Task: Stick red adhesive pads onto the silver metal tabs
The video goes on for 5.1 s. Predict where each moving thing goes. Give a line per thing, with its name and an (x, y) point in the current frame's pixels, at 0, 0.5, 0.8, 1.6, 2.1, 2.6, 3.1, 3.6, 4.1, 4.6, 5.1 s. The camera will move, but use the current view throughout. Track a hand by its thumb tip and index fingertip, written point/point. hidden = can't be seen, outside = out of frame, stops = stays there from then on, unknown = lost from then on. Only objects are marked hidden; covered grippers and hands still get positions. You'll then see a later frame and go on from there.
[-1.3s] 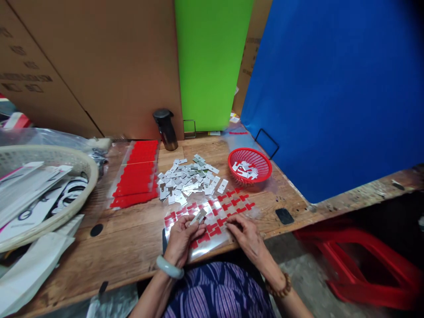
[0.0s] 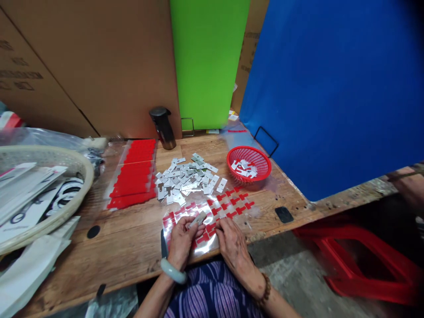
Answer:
silver metal tab: (198, 220) (198, 219) (199, 219) (204, 228) (204, 229) (204, 228) (204, 229) (203, 229) (203, 229) stops
left hand: (202, 221)/(196, 220) (202, 221)/(196, 220) (202, 221)/(195, 220) (208, 236)/(203, 224) (208, 236)/(204, 225) (208, 236)/(205, 224) (208, 236)/(205, 224) (210, 233)/(205, 224) stops
right hand: (221, 231)/(214, 228) (218, 231)/(215, 230) (220, 233)/(218, 237) (218, 227)/(219, 227) (217, 226)/(218, 229) (217, 226)/(217, 227) (217, 226)/(217, 228) (217, 226)/(216, 228) (217, 226)/(216, 228) (214, 228)/(212, 233) (217, 224)/(215, 227)

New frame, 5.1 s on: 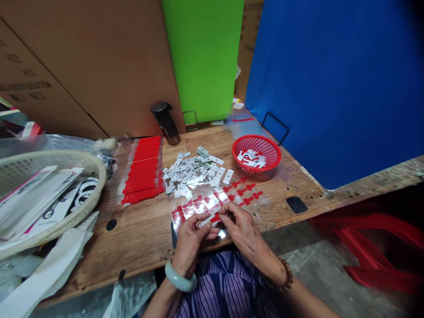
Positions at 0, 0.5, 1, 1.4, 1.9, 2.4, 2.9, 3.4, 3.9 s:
silver metal tab: (207, 220) (207, 221) (207, 222) (206, 222) (206, 223) (208, 225) (209, 229) (205, 232) (203, 240)
red adhesive pad: (215, 218) (214, 220) (214, 220) (213, 222) (213, 223) (214, 227) (217, 230) (216, 232) hidden
left hand: (215, 222)/(210, 216) (215, 223)/(210, 217) (215, 223)/(209, 218) (213, 225)/(209, 220) (213, 226)/(209, 220) (214, 226)/(209, 222) (215, 231)/(212, 226) (213, 236)/(210, 228) (214, 237)/(211, 234)
right hand: (224, 216)/(221, 219) (222, 216)/(220, 221) (222, 217)/(221, 220) (221, 217)/(219, 221) (221, 217)/(220, 221) (225, 210)/(222, 204) (217, 222)/(220, 229) (220, 220)/(218, 232) (213, 237)/(216, 236)

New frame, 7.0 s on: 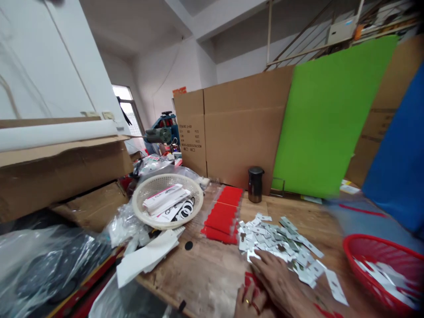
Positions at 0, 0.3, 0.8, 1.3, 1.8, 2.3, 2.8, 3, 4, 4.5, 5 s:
silver metal tab: hidden hidden hidden hidden hidden hidden hidden (256, 233) outside outside (272, 317)
clear sheet of red adhesive pads: (311, 309) (311, 309) (311, 309) (311, 309) (311, 309) (311, 309) (311, 309) (311, 309) (311, 309) (311, 309) outside
left hand: outside/(274, 311) outside/(272, 316) outside/(273, 314) outside/(273, 313) outside/(273, 314) outside/(272, 312) outside/(274, 313) outside/(273, 314) outside outside outside/(266, 310)
right hand: (259, 273)/(249, 264) (273, 272)/(264, 271) (258, 253)/(255, 255) (253, 257)/(253, 256) (259, 244)/(258, 242) (249, 238)/(246, 235) (259, 241)/(254, 242) (265, 237)/(257, 236) outside outside outside

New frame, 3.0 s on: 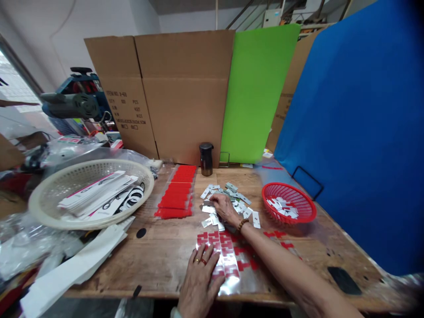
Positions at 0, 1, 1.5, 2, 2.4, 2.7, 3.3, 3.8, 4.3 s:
silver metal tab: (208, 201) (224, 265) (224, 275) (219, 258) (227, 262) stops
clear sheet of red adhesive pads: (242, 260) (242, 260) (242, 260) (249, 265) (251, 261) (253, 258) stops
left hand: (218, 276)/(220, 255) (222, 259)/(218, 260) (229, 274)/(223, 270) (222, 258)/(215, 255) (230, 262)/(223, 259) stops
right hand: (215, 202)/(209, 203) (231, 274)/(228, 262) (236, 283)/(230, 267) (268, 268)/(263, 264) (250, 282)/(243, 279) (249, 282)/(245, 284) (250, 282)/(245, 286) (251, 282)/(245, 282) (251, 292)/(248, 294)

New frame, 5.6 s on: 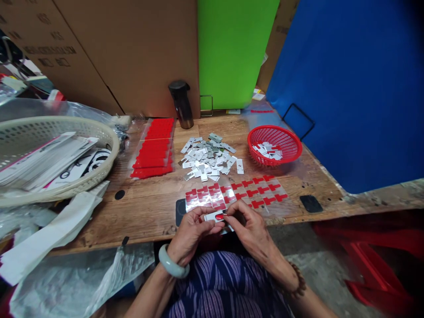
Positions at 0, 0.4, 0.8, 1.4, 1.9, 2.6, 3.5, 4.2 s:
right hand: (229, 216)/(229, 219) (231, 215)/(229, 219) (231, 216)/(229, 219) (230, 216)/(229, 220) (227, 217)/(226, 221) (229, 213)/(227, 216) (228, 213)/(227, 216) (226, 213)/(223, 207)

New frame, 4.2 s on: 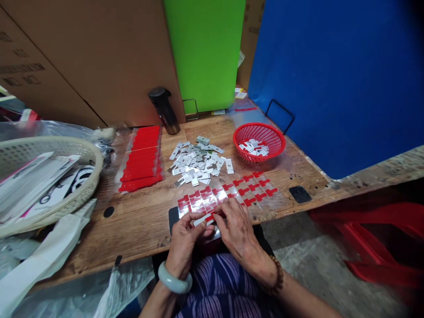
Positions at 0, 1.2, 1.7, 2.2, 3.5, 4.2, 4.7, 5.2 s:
silver metal tab: hidden hidden hidden hidden (205, 211) (207, 222) (190, 206) (196, 207)
red adhesive pad: (209, 219) (211, 224) (211, 228) hidden hidden hidden hidden hidden
left hand: (210, 222)/(204, 216) (211, 223)/(207, 219) (210, 222)/(208, 221) (202, 215)/(203, 208) (208, 209)/(206, 206) (210, 219)/(206, 218) (193, 209)/(187, 204) (200, 208)/(194, 204)
right hand: (218, 216)/(215, 210) (212, 218)/(214, 222) (212, 221)/(214, 226) (244, 159)/(245, 155) (213, 206)/(209, 205) (216, 226)/(212, 219) (223, 199)/(219, 203) (221, 207)/(218, 210)

